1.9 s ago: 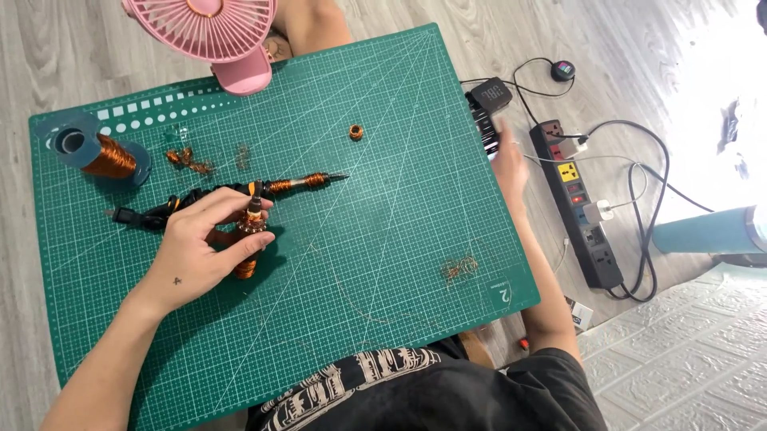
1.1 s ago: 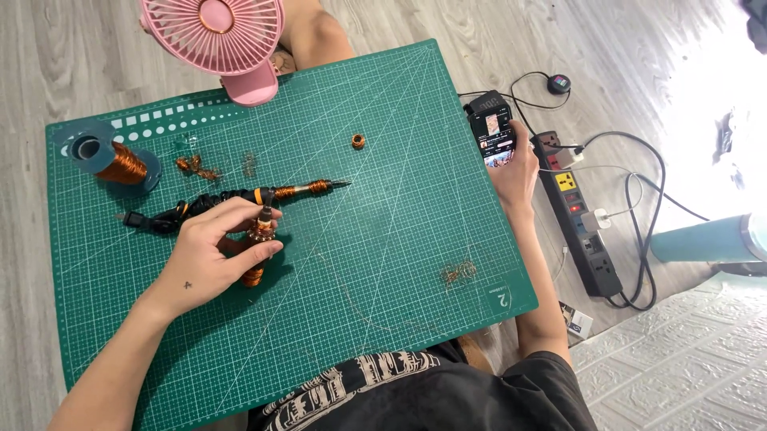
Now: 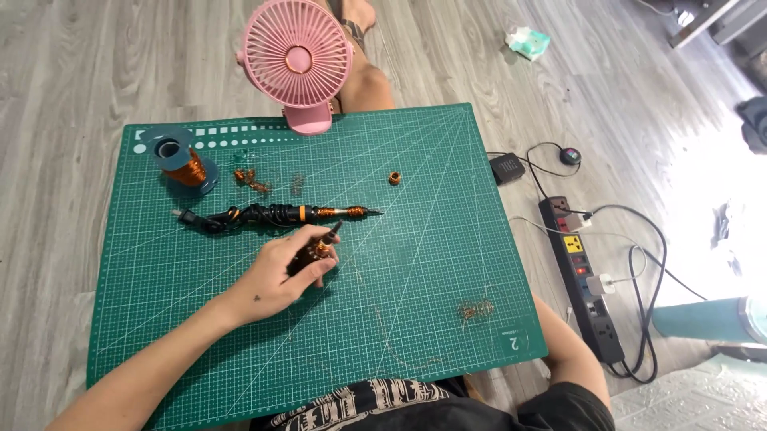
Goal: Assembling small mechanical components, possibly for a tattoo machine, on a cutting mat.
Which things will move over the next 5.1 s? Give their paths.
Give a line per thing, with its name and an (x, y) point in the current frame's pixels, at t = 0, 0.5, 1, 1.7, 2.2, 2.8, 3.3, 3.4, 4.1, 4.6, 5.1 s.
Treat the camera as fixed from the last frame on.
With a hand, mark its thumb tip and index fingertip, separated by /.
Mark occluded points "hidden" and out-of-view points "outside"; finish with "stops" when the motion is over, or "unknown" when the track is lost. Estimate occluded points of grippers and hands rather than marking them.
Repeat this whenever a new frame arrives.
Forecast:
copper-wound motor armature: (315, 251) (314, 250) (313, 250) (314, 269) (317, 280) (312, 262) (305, 251) (303, 249) (328, 269) (323, 269) (330, 261)
loose tangle of thin copper wire: (475, 310) (475, 310) (475, 310) (475, 310) (475, 310) (474, 329) (486, 329) (479, 334) (496, 336) (505, 333) (494, 338)
left hand: (333, 261)/(340, 242) (331, 261)/(334, 242) (329, 251)/(332, 241) (332, 267)/(331, 259) (335, 280)/(333, 264) (329, 261)/(329, 256) (307, 240)/(313, 229) (313, 241)/(320, 233) (335, 272)/(333, 255) (336, 271)/(334, 257) (340, 267)/(337, 248)
right hand: (512, 191)/(527, 182) (563, 158)/(565, 152) (344, 262)/(332, 217) (341, 254)/(339, 249) (339, 247)/(340, 242) (353, 257)/(342, 261) (363, 255)/(339, 257) (359, 267)/(335, 268) (371, 248)/(336, 240) (370, 237)/(347, 242) (362, 248)/(342, 252)

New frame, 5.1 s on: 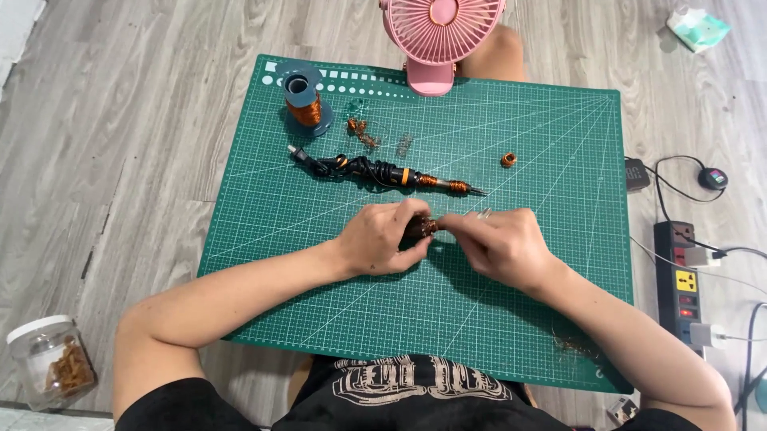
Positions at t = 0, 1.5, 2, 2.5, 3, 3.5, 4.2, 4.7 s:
copper-wound motor armature: (419, 227) (419, 231) (410, 233) (418, 235) (413, 233) (416, 243) (422, 251) (420, 240)
loose tangle of thin copper wire: (573, 345) (572, 337) (558, 339) (570, 336) (559, 340) (545, 321) (518, 303) (522, 304)
left hand: (428, 235)/(429, 215) (423, 237)/(428, 222) (418, 238)/(419, 223) (422, 237)/(427, 227) (420, 234)/(422, 222) (423, 243)/(428, 231) (426, 250)/(436, 235) (422, 241)/(430, 222)
right hand: (460, 221)/(439, 220) (440, 214)/(436, 211) (437, 228)/(433, 233) (439, 220)/(437, 216) (442, 225)/(434, 230) (439, 221)/(438, 220) (444, 217)/(445, 216) (450, 222)/(439, 226)

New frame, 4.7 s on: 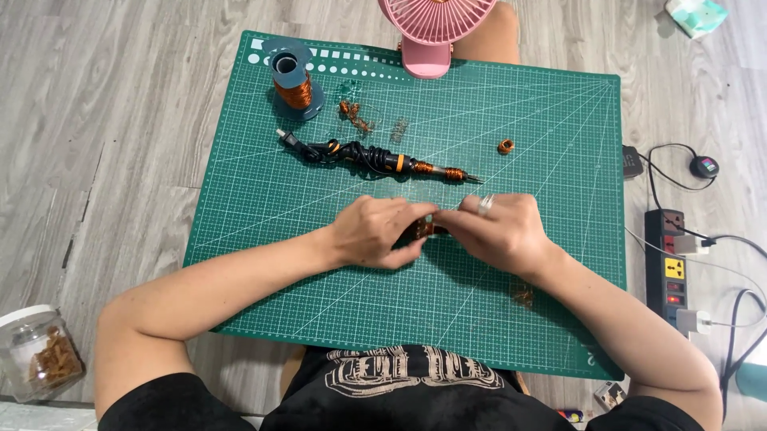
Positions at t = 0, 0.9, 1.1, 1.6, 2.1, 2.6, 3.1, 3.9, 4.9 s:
copper-wound motor armature: (419, 229) (420, 237) (409, 213) (421, 239) (408, 203) (421, 230) (415, 217) (402, 202) (382, 190)
loose tangle of thin copper wire: (523, 295) (515, 272) (497, 276) (490, 258) (485, 237) (481, 218) (476, 200) (485, 175) (456, 187)
left hand: (421, 230)/(430, 211) (424, 239)/(432, 219) (418, 221)/(422, 206) (425, 237)/(434, 219) (418, 207)/(419, 191) (422, 230)/(428, 216) (419, 219)/(426, 204) (414, 209)/(420, 194) (408, 199)/(401, 187)
right hand: (451, 211)/(440, 215) (442, 207)/(442, 209) (436, 219)/(432, 220) (447, 206)/(444, 208) (436, 219)/(432, 223) (448, 205)/(442, 203) (455, 198)/(451, 190) (480, 186)/(483, 139) (454, 200)/(449, 176)

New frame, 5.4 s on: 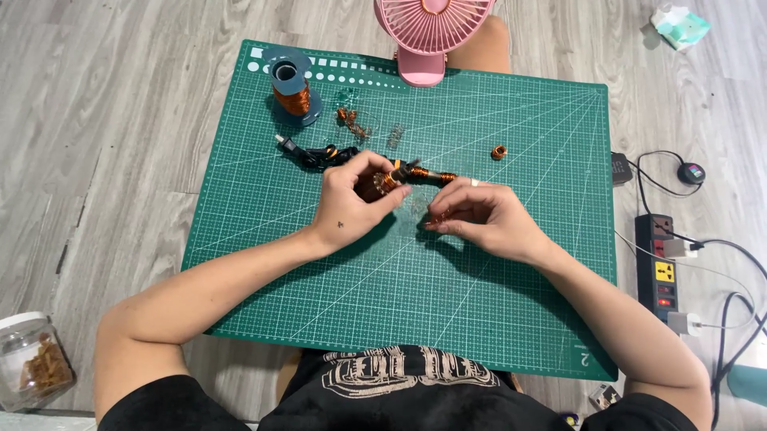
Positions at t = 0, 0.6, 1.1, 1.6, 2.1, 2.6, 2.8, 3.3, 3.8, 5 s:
copper-wound motor armature: (380, 183) (383, 186) (383, 194) (377, 190) (374, 191) (367, 181) (368, 180) (375, 186) (391, 216) (384, 197)
loose tangle of thin copper wire: (431, 220) (461, 177) (457, 195) (440, 205) (440, 201) (431, 218) (458, 189) (462, 178) (441, 207) (477, 169)
left hand: (404, 188)/(394, 178) (406, 192)/(394, 183) (407, 206)/(401, 195) (409, 199)/(395, 189) (409, 197)/(393, 189) (400, 182)/(386, 175) (401, 182)/(387, 175) (405, 192)/(391, 183) (421, 226)/(407, 216) (402, 198)/(389, 186)
right hand: (441, 226)/(433, 213) (459, 194)/(468, 180) (460, 191)/(455, 188) (445, 214)/(439, 197) (449, 206)/(449, 198) (432, 224)/(435, 212) (448, 206)/(453, 183) (466, 190)/(470, 174) (440, 211)/(435, 199) (465, 206)/(464, 197)

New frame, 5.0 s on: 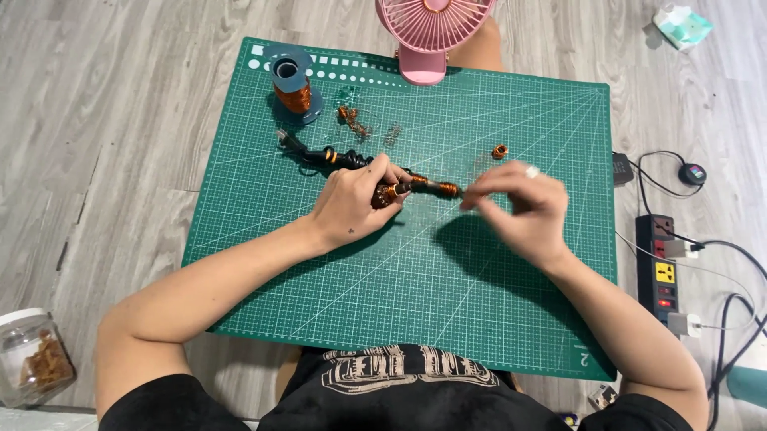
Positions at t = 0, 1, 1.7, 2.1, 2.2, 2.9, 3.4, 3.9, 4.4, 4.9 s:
copper-wound motor armature: (386, 195) (381, 207) (396, 242) (389, 243) (393, 233) (386, 208) (386, 229) (392, 238) (376, 203) (384, 214)
loose tangle of thin copper wire: (479, 168) (434, 213) (450, 168) (442, 186) (441, 190) (429, 221) (480, 154) (433, 222) (432, 243) (464, 187)
left hand: (404, 197)/(391, 184) (417, 210)/(395, 202) (417, 248)/(405, 237) (422, 249)/(404, 243) (421, 222)/(401, 224) (409, 205)/(394, 201) (417, 234)/(397, 229) (418, 224)/(400, 223) (397, 195)/(384, 193) (406, 213)/(399, 210)
right hand: (467, 205)/(466, 195) (437, 219)/(434, 215) (456, 192)/(453, 188) (436, 226)/(426, 220) (430, 233)/(423, 232) (449, 230)/(457, 183) (497, 157)/(500, 155) (445, 210)/(442, 207) (440, 229)/(429, 217) (466, 197)/(458, 187)

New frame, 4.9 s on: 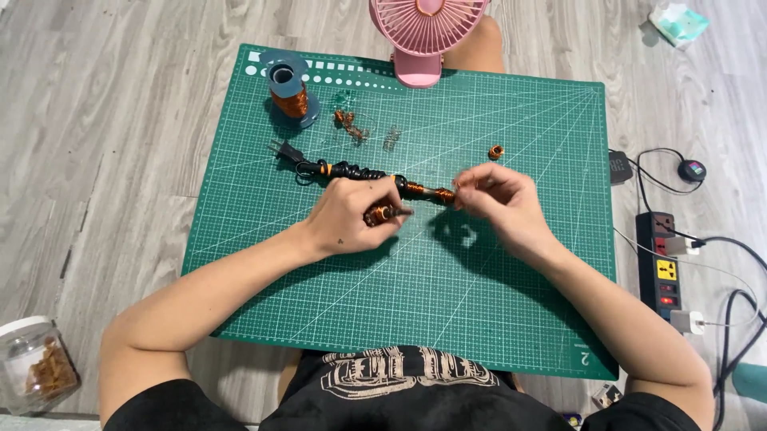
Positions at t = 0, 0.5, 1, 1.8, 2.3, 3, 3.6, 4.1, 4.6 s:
copper-wound motor armature: (380, 214) (372, 225) (386, 212) (381, 250) (375, 209) (390, 251) (384, 252) (400, 243) (388, 215)
loose tangle of thin copper wire: (459, 187) (424, 218) (432, 226) (434, 215) (473, 188) (467, 160) (450, 177) (436, 205) (421, 235)
left hand: (402, 213)/(394, 210) (414, 233)/(424, 216) (394, 211)/(421, 172) (416, 263)/(434, 248) (404, 210)/(389, 226) (419, 254)/(418, 255) (416, 261)/(426, 266) (417, 237)/(439, 210) (405, 211)/(405, 207)
right hand: (461, 196)/(452, 187) (437, 209)/(432, 205) (439, 219)/(433, 197) (446, 208)/(432, 206) (491, 184)/(467, 176) (472, 166)/(479, 153) (458, 186)/(460, 170) (431, 224)/(429, 219) (439, 228)/(429, 219)

